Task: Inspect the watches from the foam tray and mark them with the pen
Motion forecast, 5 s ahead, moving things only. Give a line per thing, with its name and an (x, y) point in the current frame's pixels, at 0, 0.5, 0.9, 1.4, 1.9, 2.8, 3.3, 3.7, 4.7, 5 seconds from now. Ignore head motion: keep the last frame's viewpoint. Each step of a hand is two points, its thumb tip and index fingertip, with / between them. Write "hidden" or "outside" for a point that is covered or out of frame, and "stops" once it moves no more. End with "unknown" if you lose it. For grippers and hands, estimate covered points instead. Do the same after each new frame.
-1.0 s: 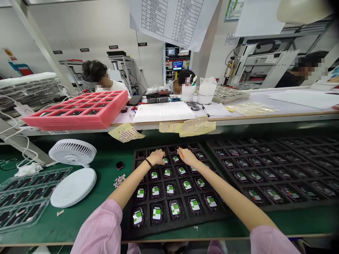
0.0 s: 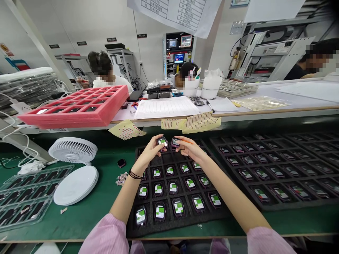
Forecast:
orange pen: (184, 140) (189, 142) (187, 143) (188, 142) (191, 140) (188, 142) stops
purple smartwatch: (162, 142) (164, 146) (164, 146) (165, 147) (164, 146) (163, 145) (164, 146) (163, 150) (165, 148) (164, 145)
left hand: (166, 144)/(164, 135) (165, 143)/(169, 140) (168, 146)/(169, 141) (167, 146)/(169, 140) (167, 153)/(170, 138) (166, 144)/(167, 138) (168, 149)/(167, 138) (166, 143)/(169, 143) (165, 143)/(169, 142) (169, 149)/(167, 138)
right hand: (177, 142)/(175, 138) (178, 141)/(175, 140) (178, 143)/(174, 140) (179, 141)/(175, 140) (182, 140)/(176, 139) (178, 145)/(174, 140) (176, 149)/(174, 139) (178, 142)/(176, 142) (179, 142)/(175, 141) (177, 148)/(175, 139)

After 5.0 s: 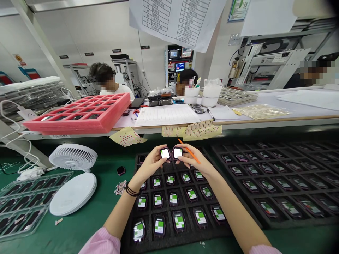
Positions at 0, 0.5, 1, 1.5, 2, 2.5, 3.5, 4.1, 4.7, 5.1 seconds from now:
orange pen: (189, 151) (191, 151) (189, 151) (190, 151) (193, 149) (190, 150) (185, 159) (187, 160) (187, 162) (193, 153)
purple smartwatch: (165, 153) (164, 159) (165, 155) (163, 157) (167, 156) (163, 157) (169, 161) (169, 163) stops
purple smartwatch: (177, 152) (182, 157) (179, 154) (180, 155) (185, 154) (181, 155) (175, 160) stops
left hand: (169, 158)/(168, 146) (167, 152)/(169, 153) (170, 160)/(169, 148) (168, 153)/(168, 153) (168, 155)/(170, 146) (165, 151)/(169, 149) (174, 168)/(175, 153) (176, 169)/(176, 154) (177, 170)/(178, 156) (176, 169)/(176, 155)
right hand: (178, 157)/(176, 147) (180, 149)/(179, 151) (177, 160)/(176, 149) (179, 152)/(177, 150) (181, 149)/(181, 149) (179, 151)/(178, 149) (174, 156)/(169, 152) (176, 164)/(170, 157) (174, 167)/(170, 157) (190, 146)/(178, 143)

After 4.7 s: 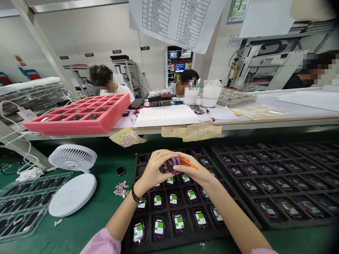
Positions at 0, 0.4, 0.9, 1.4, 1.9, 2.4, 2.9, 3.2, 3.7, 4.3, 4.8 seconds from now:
orange pen: (187, 162) (193, 154) (206, 166) (209, 165) (210, 168) (212, 173) (208, 173) (205, 162) (189, 156) (189, 155) (193, 153)
purple smartwatch: (170, 165) (171, 164) (170, 162) (170, 162) (170, 162) (172, 162) (172, 162) (169, 159) (172, 161) (173, 161) (164, 152)
purple smartwatch: (176, 163) (177, 163) (175, 161) (174, 160) (175, 160) (177, 161) (176, 161) (173, 157) (177, 157) (178, 157) (180, 154)
left hand: (177, 171)/(178, 157) (176, 169)/(176, 155) (176, 169)/(174, 154) (176, 169)/(174, 153) (176, 169)/(174, 153) (178, 169)/(177, 154) (178, 168)/(176, 153) (175, 165)/(173, 151) (178, 168)/(175, 151) (177, 168)/(176, 153) (168, 160)/(164, 146)
right hand: (174, 168)/(169, 158) (189, 146)/(178, 143) (203, 154)/(189, 168) (205, 153)/(193, 163) (202, 156)/(191, 166) (206, 160)/(192, 170) (200, 160)/(187, 170) (196, 156)/(186, 163) (175, 159)/(186, 159) (177, 158)/(188, 159) (182, 152)/(192, 157)

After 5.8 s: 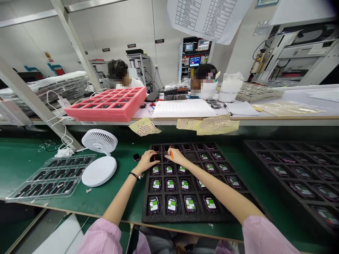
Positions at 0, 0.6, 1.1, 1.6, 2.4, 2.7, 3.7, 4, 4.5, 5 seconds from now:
orange pen: (171, 152) (221, 146) (218, 146) (218, 147) (225, 140) (209, 134) (209, 137) (209, 137) (208, 137) (205, 138)
purple smartwatch: (204, 157) (204, 157) (204, 157) (203, 153) (196, 142) (183, 143) (184, 143) (183, 143) (181, 141) (181, 140)
purple smartwatch: (217, 156) (217, 156) (216, 152) (217, 153) (218, 141) (204, 134) (200, 137) (200, 137) (199, 138) (196, 137)
left hand: (159, 161)/(158, 154) (177, 152)/(174, 151) (173, 154)/(170, 153) (203, 159)/(201, 151) (201, 148)/(196, 142) (188, 146)/(185, 138) (186, 139)/(186, 138) (185, 139)/(185, 138) (182, 139)/(182, 135) (185, 142)/(182, 135)
right hand: (166, 155)/(170, 156) (215, 150)/(216, 149) (215, 148)/(213, 149) (215, 148)/(212, 150) (215, 145)/(213, 138) (205, 130)/(200, 131) (199, 137)/(196, 134) (200, 135)/(196, 134) (200, 135)/(196, 134) (195, 142)/(193, 134)

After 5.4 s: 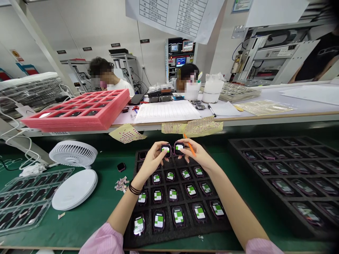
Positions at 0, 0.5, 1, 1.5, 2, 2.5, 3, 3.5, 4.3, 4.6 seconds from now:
left hand: (168, 149)/(168, 144) (171, 154)/(168, 143) (168, 148)/(167, 150) (169, 151)/(167, 145) (167, 148)/(168, 146) (167, 149)/(166, 146) (169, 150)/(167, 149) (171, 155)/(167, 147) (166, 147)/(165, 150) (166, 146)/(164, 149)

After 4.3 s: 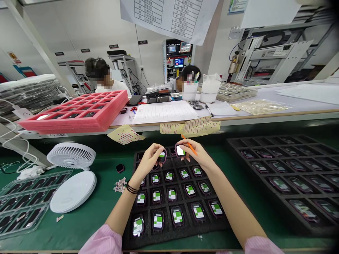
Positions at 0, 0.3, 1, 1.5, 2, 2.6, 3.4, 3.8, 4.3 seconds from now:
orange pen: (190, 145) (189, 145) (193, 143) (190, 145) (184, 149) (183, 156) (181, 155) (208, 160) (207, 164)
purple smartwatch: (161, 155) (161, 154) (161, 154) (160, 151) (170, 154) (168, 161) (169, 160) (167, 157) (168, 157)
purple smartwatch: (181, 150) (179, 148) (186, 149) (182, 147) (176, 152) (173, 160) (175, 158) (171, 155) (172, 155)
left hand: (164, 147)/(163, 151) (164, 147)/(162, 150) (164, 147)/(163, 150) (165, 149)/(162, 146) (173, 161)/(173, 148) (173, 165)/(175, 151) (172, 165)/(176, 152) (169, 162)/(170, 146) (169, 162)/(170, 147)
right hand: (180, 146)/(178, 145) (178, 155)/(176, 144) (182, 143)/(183, 145) (179, 153)/(178, 142) (175, 149)/(170, 146) (175, 163)/(167, 154) (171, 164)/(166, 152) (212, 151)/(190, 160) (206, 154)/(187, 161)

